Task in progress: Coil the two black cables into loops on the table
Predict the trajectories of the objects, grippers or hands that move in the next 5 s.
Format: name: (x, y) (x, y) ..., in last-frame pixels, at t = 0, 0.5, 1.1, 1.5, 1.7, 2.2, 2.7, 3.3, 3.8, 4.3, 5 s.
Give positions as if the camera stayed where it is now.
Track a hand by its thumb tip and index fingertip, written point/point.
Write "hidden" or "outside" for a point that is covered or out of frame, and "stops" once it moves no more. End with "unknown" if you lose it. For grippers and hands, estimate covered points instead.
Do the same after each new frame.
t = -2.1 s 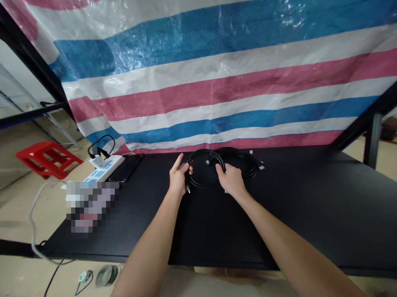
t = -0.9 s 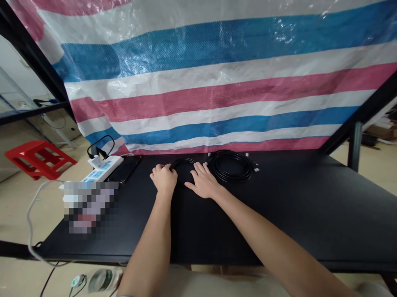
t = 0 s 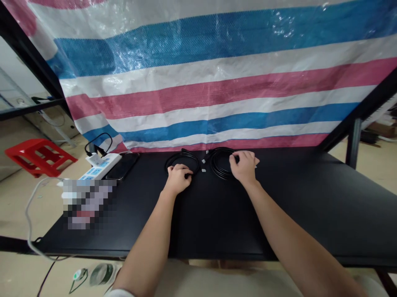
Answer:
black cable: (225, 163) (225, 163) (231, 157) (225, 158) (219, 157) (210, 155) (202, 155) (206, 153) (202, 154) (211, 152) (216, 153)
left hand: (189, 176)/(194, 176) (188, 171)/(182, 164) (194, 170)/(185, 159) (198, 166)/(199, 163) (185, 155)/(182, 164) (166, 157)/(169, 167) (156, 157)/(161, 162) (146, 160)/(149, 160) (148, 158)/(152, 159) (168, 157)/(171, 160) (186, 160)/(181, 164)
right hand: (232, 156)/(229, 156) (244, 159)/(244, 159) (244, 148)/(246, 153) (251, 145)/(246, 151) (256, 152)/(254, 152) (246, 159)/(245, 156) (242, 159)/(246, 162) (278, 141)/(281, 148) (232, 156)/(250, 147) (246, 145)/(246, 154) (241, 148)/(236, 159)

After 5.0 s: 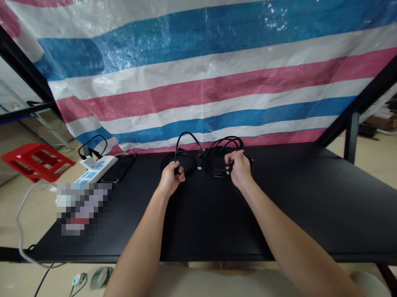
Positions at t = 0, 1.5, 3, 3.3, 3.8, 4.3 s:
black cable: (211, 153) (182, 158) (178, 163) stops
black cable: (223, 163) (223, 163) (223, 163) (222, 161) (223, 158) (212, 157)
left hand: (181, 161)/(176, 165) (170, 160)/(164, 152) (185, 169)/(186, 165) (180, 166)/(183, 163) (194, 168)/(192, 161) (182, 162)/(182, 161)
right hand: (236, 146)/(232, 159) (195, 158)/(197, 160) (241, 153)/(237, 154) (239, 158)/(238, 161) (239, 153)/(241, 152) (254, 149)/(250, 149)

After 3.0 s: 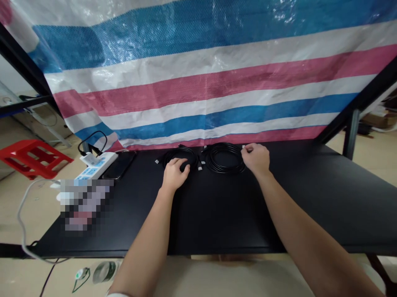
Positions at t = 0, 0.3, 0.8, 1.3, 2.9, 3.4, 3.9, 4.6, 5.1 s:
black cable: (224, 158) (225, 157) (229, 153) (216, 153) (202, 151) (209, 150) (211, 150) (201, 152) (209, 149)
left hand: (188, 165)/(189, 161) (182, 162)/(185, 159) (197, 165)/(195, 158) (185, 158)/(185, 157) (140, 157)/(148, 162) (157, 152)/(162, 159) (165, 151)/(170, 160) (178, 160)/(184, 161) (183, 157)/(188, 166)
right hand: (243, 149)/(240, 150) (241, 154)/(240, 157) (243, 149)/(245, 148) (257, 145)/(253, 145) unknown

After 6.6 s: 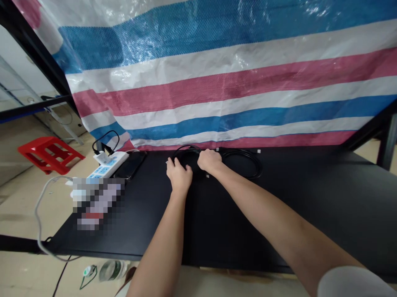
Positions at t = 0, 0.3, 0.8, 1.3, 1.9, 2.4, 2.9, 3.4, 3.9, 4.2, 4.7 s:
black cable: (241, 163) (241, 163) (241, 163) (241, 163) (249, 155) (250, 159) (237, 162) (214, 170) (213, 166) (225, 152) (226, 150)
left hand: (186, 166)/(178, 157) (201, 173)/(202, 169) (202, 172)/(206, 169) (201, 174)/(207, 172) (203, 175)/(208, 173) (221, 172)/(211, 151) (198, 152)/(195, 172) (166, 151)/(180, 174) (169, 150)/(178, 166) (155, 153)/(165, 165) (163, 156)/(169, 163)
right hand: (202, 160)/(201, 159) (198, 157)/(202, 156) (247, 152)/(248, 156) (259, 163)/(258, 165) (265, 149)/(267, 154) (271, 155)/(274, 161) (289, 145)/(282, 149) (249, 165)/(248, 150) (257, 156)/(264, 158) (296, 145)/(297, 149) (260, 152)/(284, 151)

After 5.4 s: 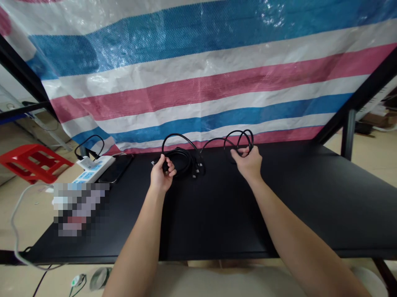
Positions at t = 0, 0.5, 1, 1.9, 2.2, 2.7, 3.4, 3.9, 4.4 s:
black cable: hidden hidden hidden hidden hidden hidden (201, 167) (230, 160) (234, 161)
black cable: hidden hidden hidden hidden hidden hidden (202, 165) (230, 158) (234, 159)
black cable: (177, 163) (177, 163) (177, 163) hidden hidden hidden (200, 164) (229, 157) (233, 158)
black cable: (214, 148) (214, 152) (217, 151) (195, 152) (172, 154) (175, 162) (201, 162) (229, 156) (234, 156)
left hand: (165, 151)/(167, 161) (176, 157)/(176, 171) (175, 156)/(177, 169) (180, 158)/(172, 150) (156, 159)/(154, 154) (160, 167)/(158, 162) (177, 169)/(179, 163) (171, 167)/(172, 163) (170, 166)/(171, 164)
right hand: (230, 149)/(244, 151) (250, 142)/(239, 159) (225, 146)/(237, 158) (205, 142)/(204, 153) (183, 145)/(186, 153) (181, 156)/(182, 154) (205, 181)/(210, 171) (232, 173)/(237, 164) (249, 150)/(249, 148)

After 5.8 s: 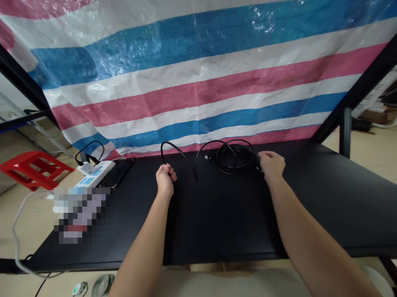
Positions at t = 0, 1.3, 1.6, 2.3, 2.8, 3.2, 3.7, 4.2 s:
black cable: (214, 154) (202, 153) (200, 154) (195, 155) (206, 156) (214, 150) (213, 161) (205, 166)
left hand: (169, 165)/(168, 168) (155, 168)/(153, 167) (151, 169)/(148, 169) (149, 171)/(147, 170) (159, 164)/(157, 167) (173, 162)/(171, 164) (167, 157)/(171, 178) (178, 160)/(182, 180)
right hand: (259, 151)/(259, 153) (263, 140)/(267, 148) (258, 144)/(258, 145) (229, 162)/(239, 147) (246, 141)/(245, 157) (219, 159)/(238, 156) (237, 145)/(232, 161) (214, 165)/(223, 172)

